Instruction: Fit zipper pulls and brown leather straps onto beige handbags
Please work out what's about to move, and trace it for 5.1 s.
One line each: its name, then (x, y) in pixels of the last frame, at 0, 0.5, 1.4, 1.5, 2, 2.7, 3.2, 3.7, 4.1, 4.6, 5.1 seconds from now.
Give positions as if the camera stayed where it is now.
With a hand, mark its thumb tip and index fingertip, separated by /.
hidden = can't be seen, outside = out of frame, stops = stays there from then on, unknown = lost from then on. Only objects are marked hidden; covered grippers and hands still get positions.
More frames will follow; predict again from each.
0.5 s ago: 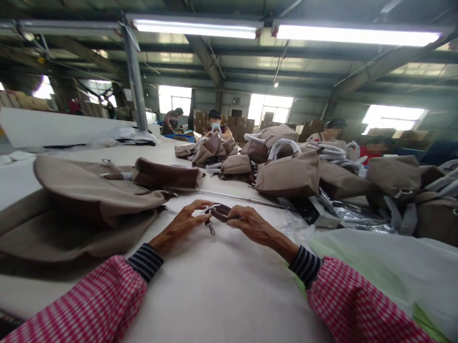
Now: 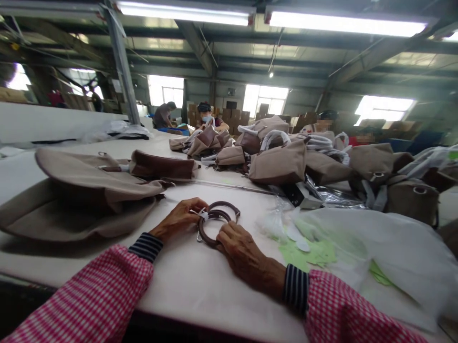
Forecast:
coiled brown leather strap: (218, 224) (214, 232) (208, 225) (208, 225) (207, 229) stops
left hand: (202, 220)/(208, 212) (198, 220)/(200, 219) (195, 213)/(199, 211) (195, 213)/(199, 211) (198, 214)/(204, 214) (201, 218)/(207, 214) (201, 220)/(208, 213) (199, 226)/(208, 213) (205, 226)/(210, 214) stops
right hand: (220, 243)/(220, 249) (216, 256)/(220, 259) (209, 220)/(202, 220) (208, 221)/(201, 220) (202, 221)/(199, 220) (212, 219)/(203, 220) (211, 218)/(208, 220) (218, 218)/(208, 219) (216, 220)/(214, 220) (210, 225)/(203, 219) (213, 225)/(202, 216)

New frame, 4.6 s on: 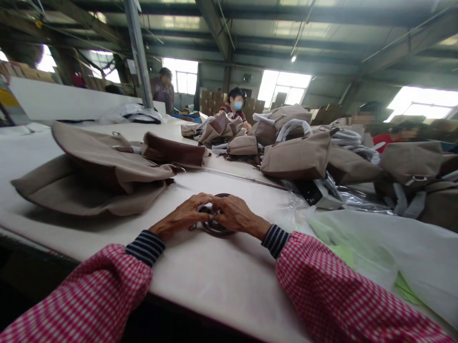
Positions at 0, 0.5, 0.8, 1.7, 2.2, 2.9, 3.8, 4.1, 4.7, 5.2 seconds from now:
left hand: (213, 216)/(222, 205) (214, 217)/(222, 205) (210, 220)/(220, 203) (213, 221)/(219, 206) (211, 219)/(219, 201) (211, 219)/(219, 203) (212, 217)/(213, 208) stops
right hand: (218, 214)/(211, 208) (221, 214)/(211, 204) (219, 216)/(219, 218) (212, 213)/(211, 210) (215, 211)/(213, 206) (224, 217)/(218, 215) (210, 208)/(211, 206) (217, 208)/(214, 206) (226, 217)/(222, 219) (215, 216)/(212, 210)

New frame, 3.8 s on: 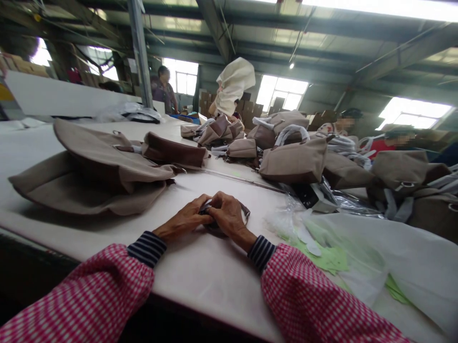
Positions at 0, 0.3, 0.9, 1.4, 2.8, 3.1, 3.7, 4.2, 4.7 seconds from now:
right hand: (210, 209)/(211, 207) (217, 209)/(214, 207) (225, 218)/(221, 220) (214, 217)/(212, 211) (213, 220)/(213, 213) (228, 217)/(225, 220) (222, 220)/(225, 217) (226, 220)/(230, 215) (226, 225)/(231, 220)

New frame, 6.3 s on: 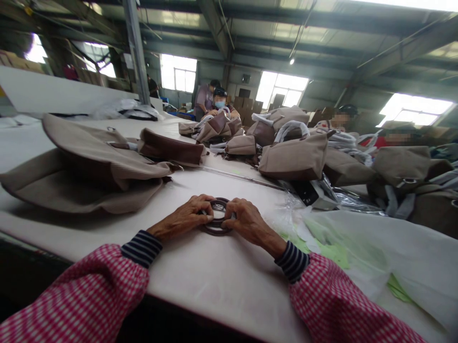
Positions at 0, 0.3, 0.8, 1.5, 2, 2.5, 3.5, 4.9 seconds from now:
left hand: (213, 219)/(211, 221) (209, 219)/(208, 223) (211, 224)/(210, 223) (212, 224)/(216, 206) (213, 221)/(216, 206) (213, 222)/(220, 204) (208, 226)/(220, 201) (212, 223)/(220, 203)
right hand: (225, 225)/(225, 222) (224, 226)/(225, 223) (223, 228)/(226, 225) (224, 226)/(212, 207) (224, 226)/(214, 207) (223, 226)/(216, 209) (217, 219)/(218, 214) (224, 230)/(221, 223)

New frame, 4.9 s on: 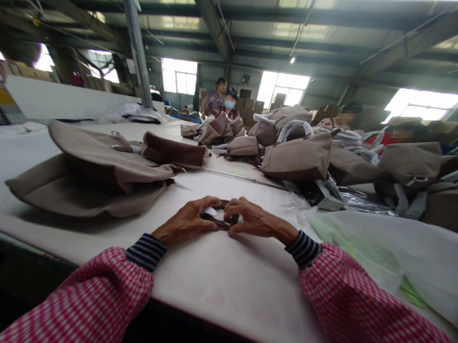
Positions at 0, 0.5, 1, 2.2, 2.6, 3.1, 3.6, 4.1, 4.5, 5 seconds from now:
left hand: (215, 225)/(223, 204) (214, 224)/(223, 204) (207, 219)/(212, 195) (207, 210)/(205, 206) (206, 201)/(200, 209) (199, 191)/(195, 199) (216, 190)/(208, 198) (206, 189)/(203, 199) (217, 197)/(212, 204) (213, 192)/(205, 204)
right hand: (227, 232)/(224, 225) (220, 226)/(222, 226) (215, 228)/(215, 191) (216, 225)/(213, 206) (213, 225)/(204, 203) (216, 232)/(205, 216) (212, 229)/(214, 216) (209, 235)/(213, 244) (217, 224)/(216, 233) (189, 245)/(203, 241)

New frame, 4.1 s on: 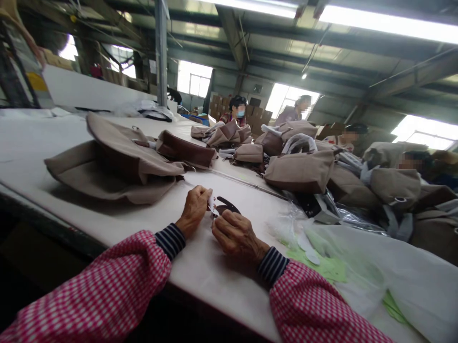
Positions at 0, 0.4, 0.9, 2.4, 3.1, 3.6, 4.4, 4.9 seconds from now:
coiled brown leather strap: (225, 211) (225, 211) (230, 215) (222, 229) (226, 221) (224, 216) (222, 230) (227, 219)
left hand: (214, 189)/(210, 197) (223, 197)/(218, 203) (219, 193)/(210, 202) (216, 190)/(212, 198) (232, 214)/(229, 208) (228, 197)/(224, 200) (233, 201)/(229, 213) (229, 206)/(222, 215)
right hand: (214, 230)/(216, 239) (223, 220)/(221, 228) (194, 238)/(206, 236) (226, 221)/(216, 213) (233, 209)/(228, 202) (234, 199)/(232, 202) (232, 197)/(235, 208) unknown

